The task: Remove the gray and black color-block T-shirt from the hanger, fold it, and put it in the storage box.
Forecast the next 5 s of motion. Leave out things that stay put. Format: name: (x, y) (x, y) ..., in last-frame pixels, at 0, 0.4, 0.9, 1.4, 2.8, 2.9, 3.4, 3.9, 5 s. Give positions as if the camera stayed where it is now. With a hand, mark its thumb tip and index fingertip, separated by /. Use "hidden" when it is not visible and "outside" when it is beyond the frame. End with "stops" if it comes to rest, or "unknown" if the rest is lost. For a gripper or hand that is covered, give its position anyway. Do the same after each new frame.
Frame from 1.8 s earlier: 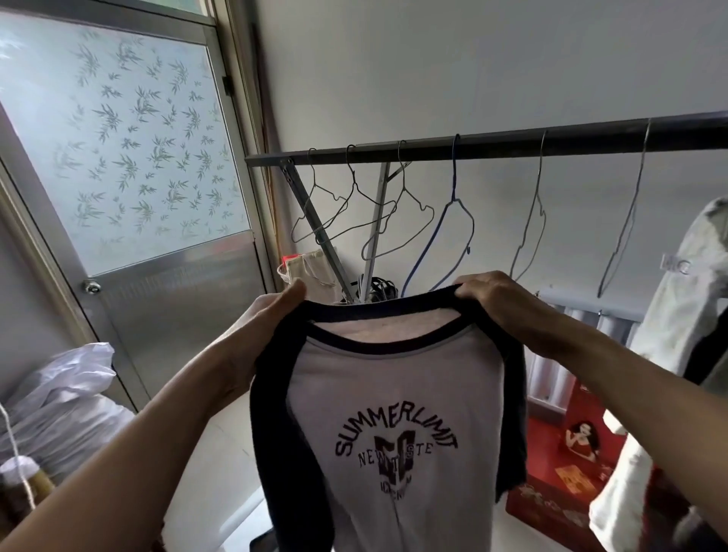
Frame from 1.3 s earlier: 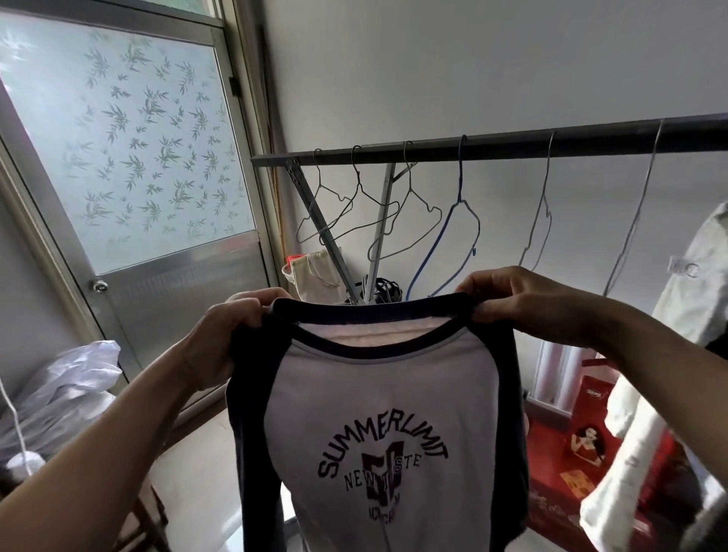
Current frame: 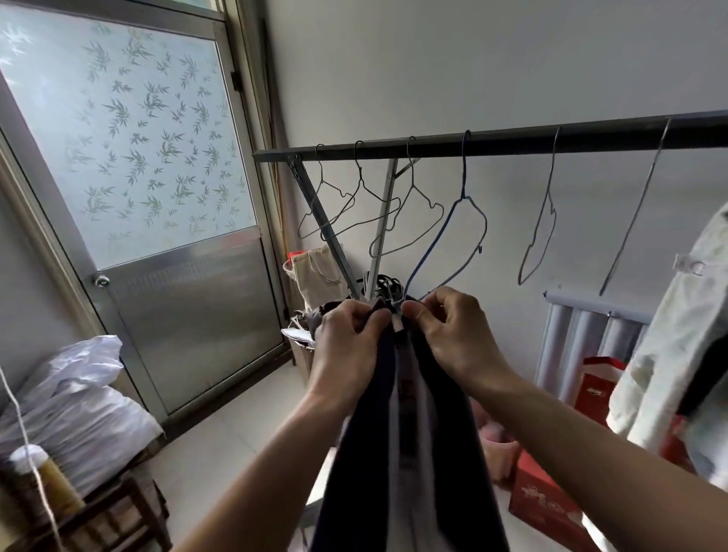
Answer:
gray and black color-block T-shirt: (407, 444) (434, 445) (418, 435) (368, 423) (362, 404) (359, 400) (348, 402) (347, 406) (364, 393)
left hand: (388, 308)/(383, 319) (386, 300)/(410, 314) (418, 304)/(410, 284) (435, 277)/(406, 288) (403, 255)/(369, 260) (398, 249)/(364, 256) (382, 249)/(346, 255) (384, 249)/(350, 255) (346, 272)/(339, 256)
right hand: (403, 299)/(417, 316) (400, 295)/(407, 312) (400, 306)/(393, 306) (415, 330)/(411, 320) (405, 357)/(389, 352) (402, 329)/(399, 348) (411, 327)/(415, 333) (376, 370)/(375, 362) (415, 313)/(410, 325)

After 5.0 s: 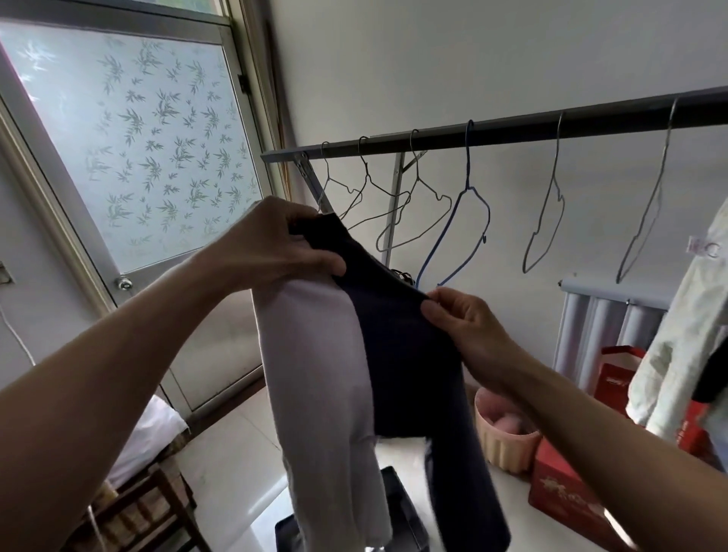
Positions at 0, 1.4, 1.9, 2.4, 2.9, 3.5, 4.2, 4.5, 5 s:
gray and black color-block T-shirt: (370, 381) (388, 355) (346, 424) (347, 418) (359, 424) (361, 412) (292, 397) (269, 417) (275, 437)
left hand: (349, 265)/(342, 250) (323, 257)/(360, 259) (334, 321)/(285, 275) (304, 318)/(297, 310) (318, 359)/(323, 360) (282, 341)/(279, 346) (253, 384)/(280, 390) (233, 419)/(249, 407) (230, 407)/(258, 412)
right hand: (419, 304)/(414, 316) (386, 259)/(378, 263) (352, 343)/(373, 265) (350, 347)/(349, 328) (357, 293)/(356, 304) (355, 337)/(359, 334) (298, 387)/(298, 387) (276, 406)/(290, 422) (275, 420)/(296, 398)

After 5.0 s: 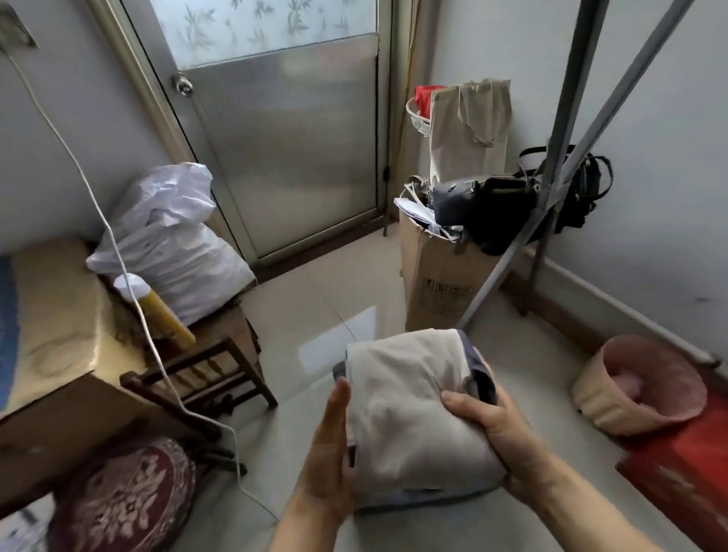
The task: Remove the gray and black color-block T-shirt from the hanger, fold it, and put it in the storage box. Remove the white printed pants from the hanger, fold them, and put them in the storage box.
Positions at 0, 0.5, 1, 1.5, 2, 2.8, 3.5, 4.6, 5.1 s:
gray and black color-block T-shirt: (415, 412) (414, 430) (423, 461) (409, 429) (408, 428) (408, 428) hidden hidden hidden
left hand: (376, 387)/(400, 376) (385, 405)/(371, 378) (397, 454)/(401, 429) (394, 427)/(384, 412) (411, 421)/(410, 414) (647, 491)/(650, 472) unknown
right hand: (438, 408)/(448, 352) (424, 413)/(429, 391) (434, 453)/(435, 432) (430, 434)/(443, 411) (427, 427)/(425, 416) (662, 492)/(649, 468) unknown

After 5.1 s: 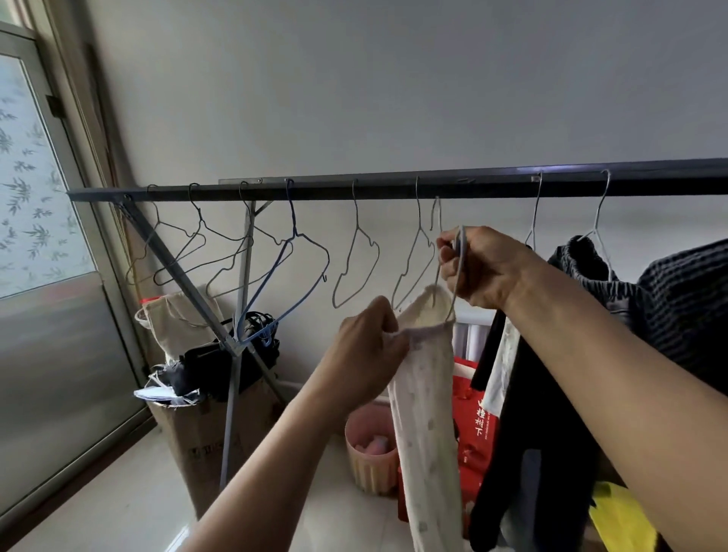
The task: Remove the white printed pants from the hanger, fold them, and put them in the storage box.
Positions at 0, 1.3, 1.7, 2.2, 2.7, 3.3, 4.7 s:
white printed pants: (427, 415) (322, 430) (309, 432) (329, 409) (276, 452) (231, 476) (273, 451)
white wire hanger: (448, 273) (458, 307) (450, 260) (476, 254) (467, 274) stops
left hand: (409, 330)/(393, 336) (333, 328)/(345, 314) (343, 340)/(350, 330) (326, 290)/(322, 288) (283, 292)/(278, 293) (213, 350)/(194, 341) (248, 324)/(249, 283)
right hand: (436, 241)/(437, 246) (439, 276)/(435, 288) (472, 240)/(461, 247) (479, 238)/(470, 255) (297, 385)/(302, 357) (275, 328)/(288, 338) (228, 343)/(261, 307)

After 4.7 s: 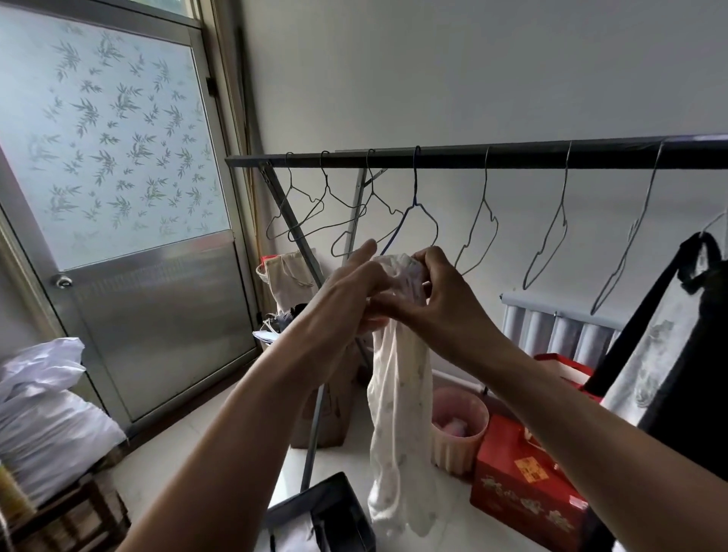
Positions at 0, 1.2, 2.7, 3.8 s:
white printed pants: (400, 398) (417, 385) (382, 423) (381, 433)
left hand: (396, 277)/(390, 242) (358, 381)/(396, 398) (329, 407)/(347, 385) (354, 345)/(336, 312)
right hand: (371, 294)/(398, 266) (444, 259)/(430, 247) (464, 280)/(449, 276) (407, 324)/(425, 291)

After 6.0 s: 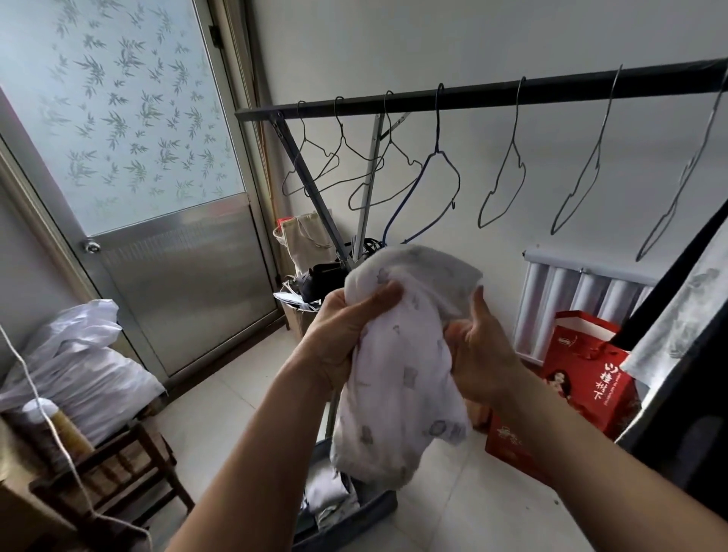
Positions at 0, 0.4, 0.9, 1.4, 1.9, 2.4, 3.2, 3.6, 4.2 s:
white printed pants: (400, 364) (391, 331) (400, 389) (369, 372) (302, 350) (273, 314) (228, 354) (240, 351) (249, 352)
left hand: (407, 296)/(409, 296) (387, 333)/(382, 281) (399, 348)/(379, 307) (358, 342)/(343, 342) (284, 320)/(283, 317) (238, 296)/(244, 305) (208, 335)/(215, 338) (196, 337)/(227, 338) (221, 338)/(237, 351)
right hand: (456, 283)/(409, 311) (411, 310)/(413, 290) (420, 318)/(418, 305) (385, 346)/(379, 302) (317, 320)/(326, 308) (289, 293)/(285, 280) (237, 333)/(242, 337) (260, 316)/(247, 327) (258, 322)/(253, 334)

